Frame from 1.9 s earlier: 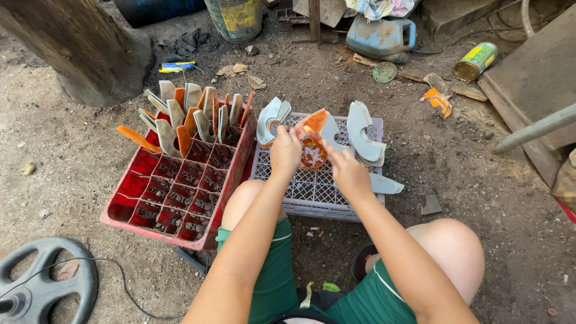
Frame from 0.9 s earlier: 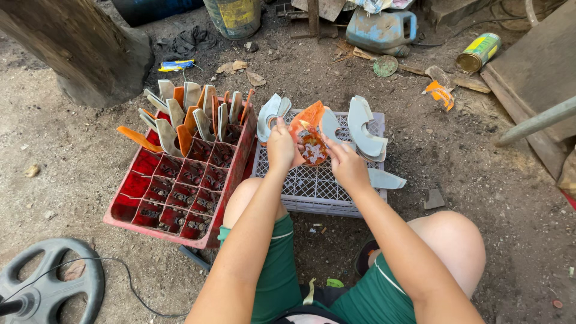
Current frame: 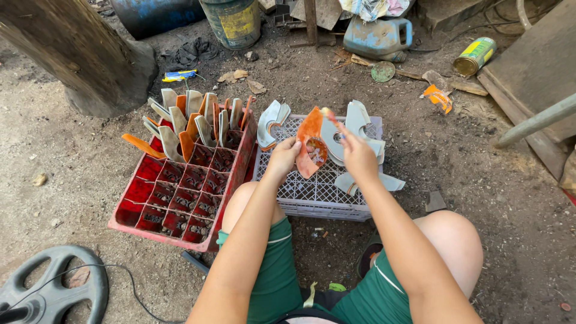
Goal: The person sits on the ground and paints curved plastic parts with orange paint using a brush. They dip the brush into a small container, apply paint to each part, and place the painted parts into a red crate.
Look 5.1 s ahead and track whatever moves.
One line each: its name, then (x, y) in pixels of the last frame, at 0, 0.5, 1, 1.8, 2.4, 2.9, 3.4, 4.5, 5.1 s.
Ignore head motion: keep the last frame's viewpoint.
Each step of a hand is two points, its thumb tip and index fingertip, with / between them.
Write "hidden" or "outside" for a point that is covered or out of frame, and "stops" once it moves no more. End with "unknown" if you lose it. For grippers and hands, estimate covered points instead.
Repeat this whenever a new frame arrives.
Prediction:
orange-painted curved part: (307, 135) (306, 121) (311, 127) (310, 133) (306, 123) (299, 128) (316, 134) (321, 135) (314, 132)
toothbrush with blue and white handle: (337, 125) (338, 123) (349, 127) (319, 156) (333, 144) (333, 149) (345, 136) (327, 146) (336, 139)
left hand: (299, 143)/(307, 143) (307, 152)/(300, 131) (299, 150)/(295, 146) (291, 158)/(295, 143) (301, 142)/(300, 142) (299, 156)/(288, 140) (297, 158)/(297, 143) (301, 162)/(302, 146) (298, 158)/(297, 142)
right hand: (342, 141)/(339, 124) (343, 140)/(344, 122) (353, 141)/(353, 125) (326, 159)/(324, 156) (338, 155)/(337, 141) (341, 158)/(348, 141) (346, 151)/(350, 149) (335, 155)/(338, 151) (340, 153)/(343, 153)

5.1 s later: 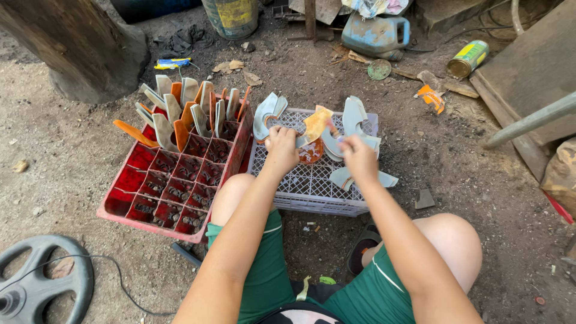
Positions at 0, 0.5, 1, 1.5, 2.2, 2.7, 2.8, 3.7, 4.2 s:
orange-painted curved part: (314, 125) (315, 128) (307, 123) (312, 120) (292, 113) (305, 117) (303, 116) (301, 114) (309, 120)
toothbrush with blue and white handle: (336, 133) (339, 128) (341, 128) (340, 126) (336, 130) (322, 131) (314, 138) (334, 125) (314, 138)
left hand: (297, 151)/(296, 135) (297, 153)/(295, 137) (291, 147)/(291, 132) (300, 147)/(296, 131) (269, 118)/(277, 125) (285, 121)/(289, 126) (281, 119)/(287, 127) (276, 118)/(289, 126) (285, 122)/(293, 129)
right hand: (340, 147)/(342, 147) (346, 140)/(348, 140) (341, 145)/(345, 142) (344, 138)/(345, 136) (342, 140)/(346, 136) (329, 141)/(334, 137) (325, 147)/(329, 142) (336, 142)/(340, 138) (327, 146)/(330, 142)

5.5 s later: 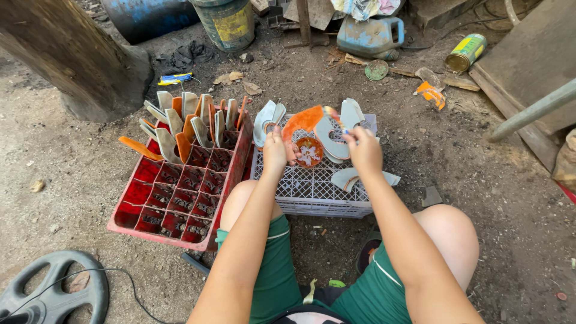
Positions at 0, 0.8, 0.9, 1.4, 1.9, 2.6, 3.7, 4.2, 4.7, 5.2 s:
orange-painted curved part: (300, 122) (304, 124) (304, 128) (293, 114) (295, 114) (319, 145) (306, 134) (306, 135) (311, 146) (309, 151)
toothbrush with blue and white handle: (340, 125) (312, 132) (333, 122) (348, 117) (333, 122) (351, 108) (331, 141) (328, 148) (332, 146) (335, 141)
left hand: (275, 128)/(284, 133) (281, 127)/(289, 134) (284, 129)/(290, 136) (273, 126)/(284, 131) (289, 128)/(298, 128) (299, 159)/(312, 139) (292, 155)/(289, 147) (290, 154)/(291, 145) (291, 162)/(295, 155) (290, 156)/(293, 156)
right hand: (342, 137)/(348, 136) (323, 143)/(327, 137) (334, 135)/(340, 134) (352, 130)/(355, 130) (313, 140)/(317, 140) (344, 130)/(342, 134) (341, 151)/(340, 143) (333, 157)/(331, 150) (341, 152)/(338, 145) (344, 155)/(343, 150)

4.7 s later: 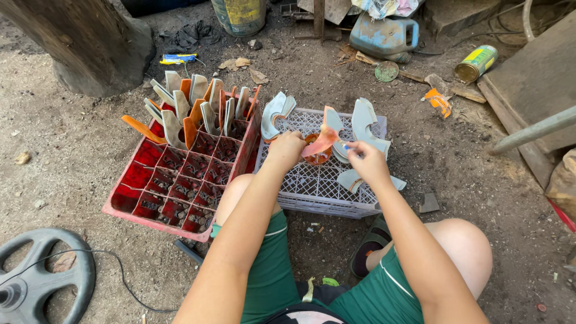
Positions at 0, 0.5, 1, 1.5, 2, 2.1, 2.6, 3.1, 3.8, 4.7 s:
orange-painted curved part: (320, 142) (319, 146) (315, 140) (305, 136) (299, 130) (302, 128) (311, 134) (311, 132) (309, 127) (315, 127)
toothbrush with blue and white handle: (343, 144) (345, 139) (335, 149) (342, 138) (341, 133) (347, 125) (324, 137) (344, 127) (333, 148) (334, 130)
left hand: (298, 156)/(304, 149) (299, 150)/(301, 150) (296, 152)/(298, 148) (293, 153)/(291, 147) (292, 125)/(303, 135) (294, 122)/(308, 134) (303, 124)/(320, 133) (304, 123)/(321, 131) (298, 124)/(314, 130) (306, 121)/(323, 127)
right hand: (352, 150)/(349, 143) (354, 154)/(352, 149) (347, 155)/(346, 148) (349, 146)/(349, 142) (351, 143)/(351, 137) (355, 138)/(354, 132) (339, 146)/(338, 139) (347, 140)/(346, 132) (341, 156)/(340, 152) (342, 141)/(341, 134)

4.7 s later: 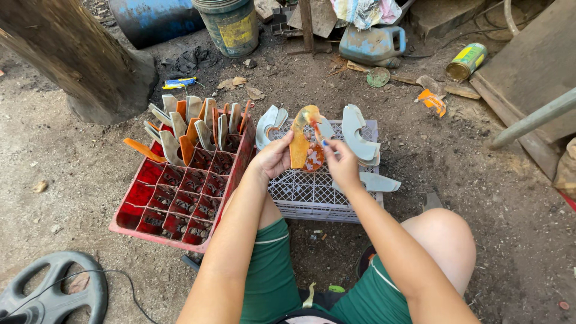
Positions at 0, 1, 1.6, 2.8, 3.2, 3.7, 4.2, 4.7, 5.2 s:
orange-painted curved part: (300, 135) (295, 126) (297, 139) (286, 125) (283, 126) (292, 132) (290, 132) stops
toothbrush with blue and white handle: (320, 137) (341, 124) (332, 128) (316, 150) (318, 156) (321, 119) (338, 113) (321, 122) (337, 114)
left hand: (290, 130)/(308, 134) (282, 128)/(301, 132) (287, 132)/(306, 140) (270, 129)/(290, 128) (267, 128)/(290, 131) (276, 130)/(297, 136) (276, 131)/(295, 138) (275, 131)/(293, 137) (271, 129)/(292, 134)
right hand: (328, 147)/(327, 139) (344, 138)/(345, 131) (341, 141)/(337, 132) (329, 157)/(332, 160) (331, 159)/(338, 171) (330, 130)/(331, 145) (340, 129)/(339, 144) (331, 131)/(334, 131) (348, 125)/(348, 131)

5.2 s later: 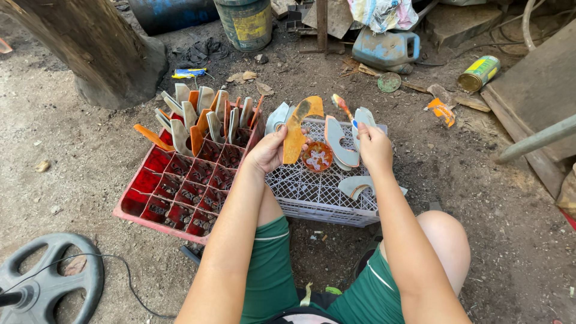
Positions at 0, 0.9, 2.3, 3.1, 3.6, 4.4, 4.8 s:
orange-painted curved part: (296, 126) (286, 111) (268, 118) (261, 117) (249, 123) stops
toothbrush with blue and white handle: (348, 113) (318, 157) (336, 163) stops
left hand: (282, 125)/(303, 131) (260, 117)/(270, 111) (293, 137)/(274, 138) (292, 142)/(278, 139) (293, 142)/(288, 133) (343, 177)/(352, 172) (350, 178)/(348, 174)
right hand: (359, 126)/(358, 131) (312, 167)/(327, 150) (231, 113)/(234, 99) (226, 115)/(227, 100) (388, 116)/(388, 111) (367, 179)/(367, 162) (371, 184)/(370, 169)

